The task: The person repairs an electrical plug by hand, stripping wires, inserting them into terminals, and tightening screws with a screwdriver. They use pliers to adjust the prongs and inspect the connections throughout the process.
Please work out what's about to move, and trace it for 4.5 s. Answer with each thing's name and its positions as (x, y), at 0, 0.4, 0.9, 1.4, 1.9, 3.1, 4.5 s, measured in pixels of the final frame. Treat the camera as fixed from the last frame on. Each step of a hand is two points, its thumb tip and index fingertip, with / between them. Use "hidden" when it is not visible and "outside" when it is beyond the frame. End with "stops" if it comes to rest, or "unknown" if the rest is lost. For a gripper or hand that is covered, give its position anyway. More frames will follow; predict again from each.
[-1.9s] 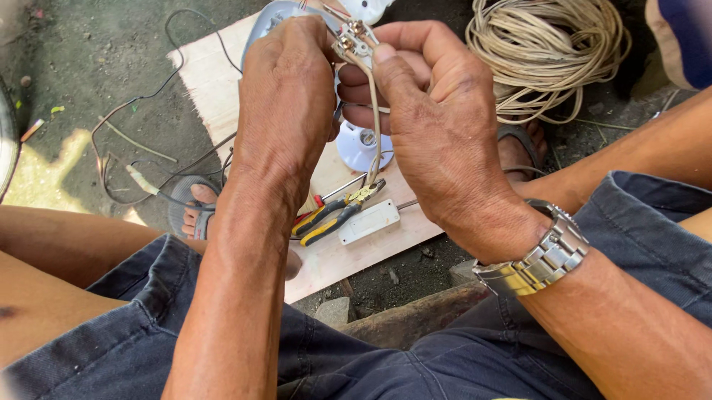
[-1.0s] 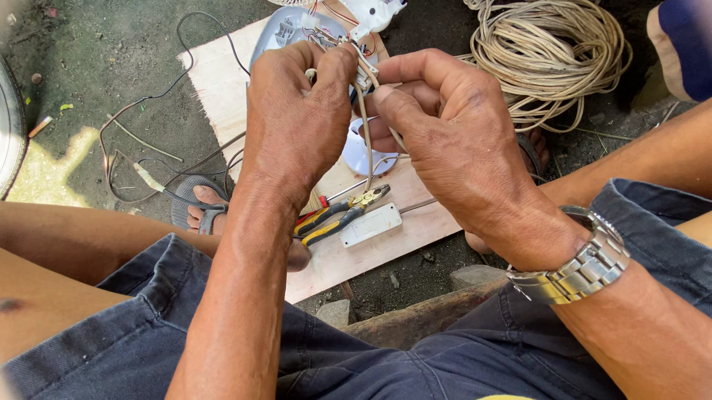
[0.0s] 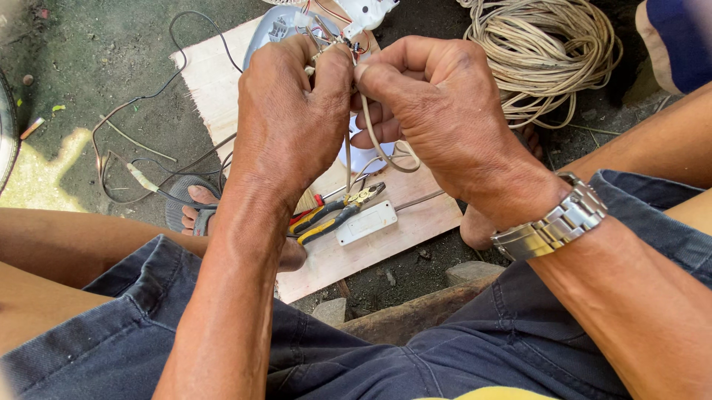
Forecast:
two-prong plug body with beige cord: (350, 56) (350, 66) (348, 70) (349, 70) (349, 63) (367, 53) (385, 37)
cream plastic plug cover: (309, 71) (302, 74) (297, 75) (297, 70) (283, 72) (284, 88) (333, 102)
left hand: (338, 45)/(333, 88) (339, 48)/(339, 92) (340, 52)/(347, 86) (339, 53)/(349, 71) (320, 24)/(336, 90) (322, 28)/(342, 73) (361, 72)/(359, 66)
right hand: (363, 66)/(355, 86) (366, 69)/(351, 84) (360, 76)/(346, 101) (370, 74)/(359, 102) (374, 73)/(354, 91) (380, 60)/(365, 74) (397, 43)/(382, 59)

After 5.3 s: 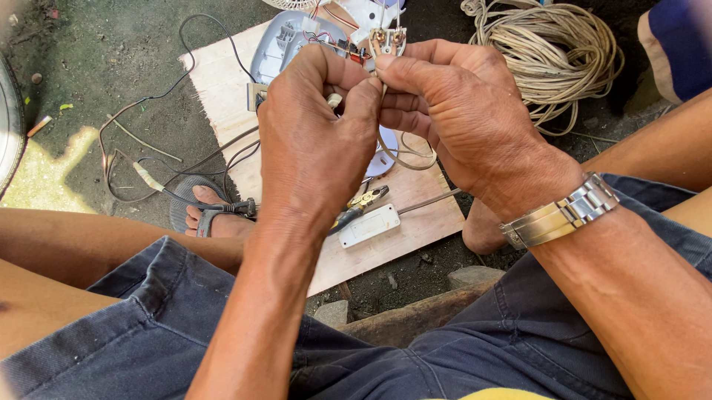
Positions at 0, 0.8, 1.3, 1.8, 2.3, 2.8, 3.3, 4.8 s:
two-prong plug body with beige cord: (386, 46) (375, 61) (368, 76) (357, 83) (350, 90) (349, 95) (360, 90) (365, 84)
cream plastic plug cover: (334, 101) (306, 76) (302, 88) hidden hidden hidden (303, 100) (351, 79)
left hand: (369, 74)/(362, 88) (360, 44)/(355, 93) (358, 53)/(360, 99) (346, 33)/(359, 75) (332, 48)/(344, 71) (331, 57)/(341, 71) (289, 39)/(323, 85) (347, 88)/(334, 89)
right hand: (393, 60)/(385, 67) (376, 79)/(366, 89) (371, 97)/(363, 107) (361, 102)/(357, 114) (355, 116)/(358, 119) (357, 122)/(357, 128) (364, 105)/(358, 116) (360, 103)/(357, 108)

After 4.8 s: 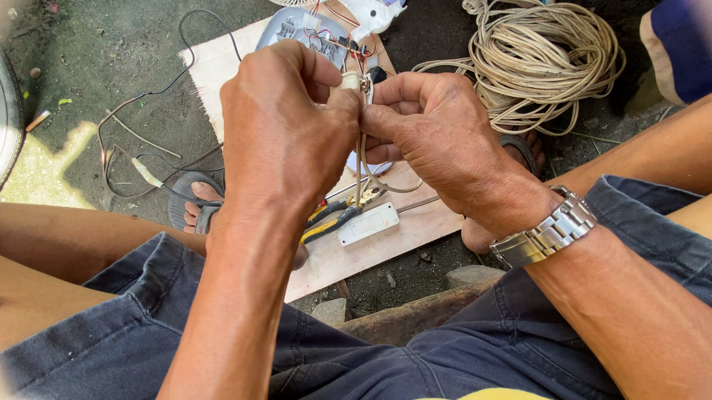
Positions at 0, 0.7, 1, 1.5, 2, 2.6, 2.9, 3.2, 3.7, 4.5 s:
two-prong plug body with beige cord: (365, 88) hidden hidden hidden hidden (355, 104) (356, 103) (357, 105) (363, 84) (374, 54)
cream plastic plug cover: (350, 82) (355, 75) (355, 74) (350, 77) (352, 76) (350, 86) (353, 89) (355, 92) (364, 79) (374, 54)
left hand: (346, 92)/(334, 92) (350, 77)/(327, 80) (352, 74)/(328, 81) (336, 81)/(328, 89) (334, 86)/(322, 90) (344, 87)/(330, 92) (352, 89)/(334, 101) (352, 91)/(337, 95) (357, 58)/(343, 79) (369, 47)/(368, 34)
right hand: (359, 106)/(356, 111) (350, 105)/(356, 100) (345, 105)/(354, 97) (343, 121)/(349, 107) (357, 109)/(356, 110) (352, 127)/(354, 116) (361, 128)/(358, 118) (367, 94)/(359, 117) (363, 95)/(361, 104) (379, 84)/(371, 66)

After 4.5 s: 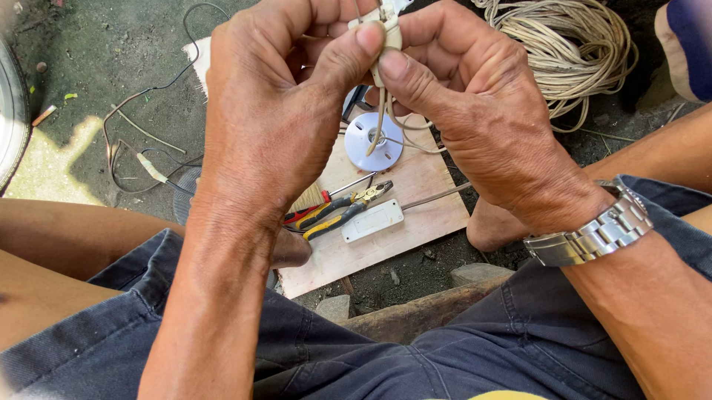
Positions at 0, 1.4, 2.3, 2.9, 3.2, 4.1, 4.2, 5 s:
two-prong plug body with beige cord: (382, 38) (381, 38) (374, 31) (371, 26) (361, 30) (377, 24) (377, 26) (367, 40)
left hand: (377, 29)/(376, 16) (367, 21)/(371, 40) (359, 17)/(353, 69) outside/(366, 42) outside/(353, 31) outside/(354, 9) (340, 11)/(352, 22) outside/(361, 53)
right hand: (387, 69)/(378, 52) (387, 59)/(372, 56) (381, 24)/(372, 78) (390, 23)/(373, 87) (397, 38)/(379, 96) (405, 16)/(390, 78) (405, 18)/(392, 79) (386, 34)/(382, 99)

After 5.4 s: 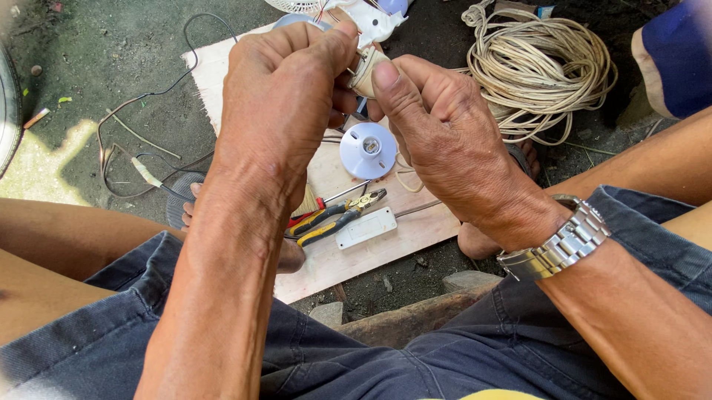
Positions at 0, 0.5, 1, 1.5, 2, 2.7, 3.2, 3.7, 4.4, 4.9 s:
two-prong plug body with beige cord: (360, 69) (376, 60) (371, 62) (359, 77) (362, 79) (367, 81) (366, 90) (365, 80) (367, 64) (365, 69)
cream plastic plug cover: (368, 74) (381, 67) (376, 69) (364, 83) (365, 85) (370, 86) (369, 93) (369, 84) (371, 70) (368, 73)
left hand: (352, 18)/(361, 65) (339, 23)/(358, 44) (340, 21)/(352, 56) (340, 33)/(356, 67) (353, 53)/(365, 80) (358, 51)/(367, 70) (355, 70)/(358, 88) (353, 66)/(365, 67) (368, 62)/(374, 55) (346, 51)/(363, 44)
right hand: (376, 69)/(381, 123) (401, 54)/(385, 109) (391, 53)/(385, 109) (377, 78)/(368, 127) (384, 83)/(370, 125) (379, 91)/(358, 120) (378, 100)/(361, 110) (377, 98)/(361, 89) (372, 84)/(368, 76) (378, 87)/(366, 82)

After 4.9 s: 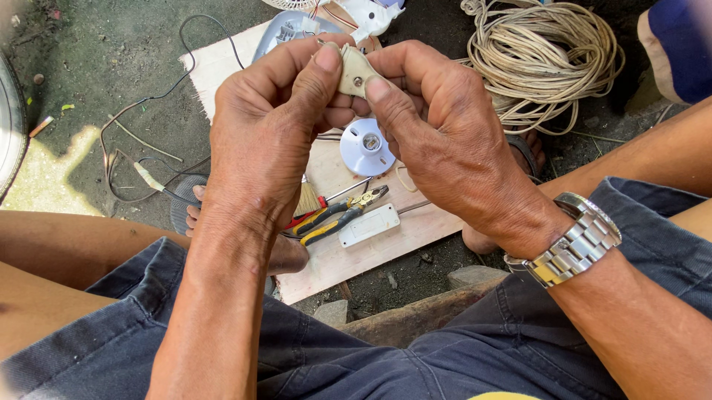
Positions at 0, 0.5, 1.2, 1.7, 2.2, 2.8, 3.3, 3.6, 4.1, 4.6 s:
two-prong plug body with beige cord: (353, 69) (349, 71) (358, 64) (361, 69) (363, 74) stops
cream plastic plug cover: (356, 73) (351, 76) (360, 77) (357, 91) (346, 98) (309, 97) (312, 95) (313, 95) (322, 92) (308, 93)
left hand: (331, 51)/(351, 43) (327, 56)/(341, 45) (344, 60)/(349, 57) (331, 69)/(348, 59) (317, 75)/(344, 68) (346, 64)/(353, 81) (349, 70)/(350, 91) (350, 74)/(350, 91) (355, 66)/(348, 98) (342, 58)/(362, 69)
right hand: (366, 88)/(355, 82) (361, 82)/(353, 83) (374, 72)/(360, 80) (375, 77)/(362, 92) (383, 77)/(370, 86) (381, 83)/(358, 93) (376, 87)/(360, 97) (374, 89)/(361, 98) (373, 94)/(359, 103) (378, 89)/(366, 95)

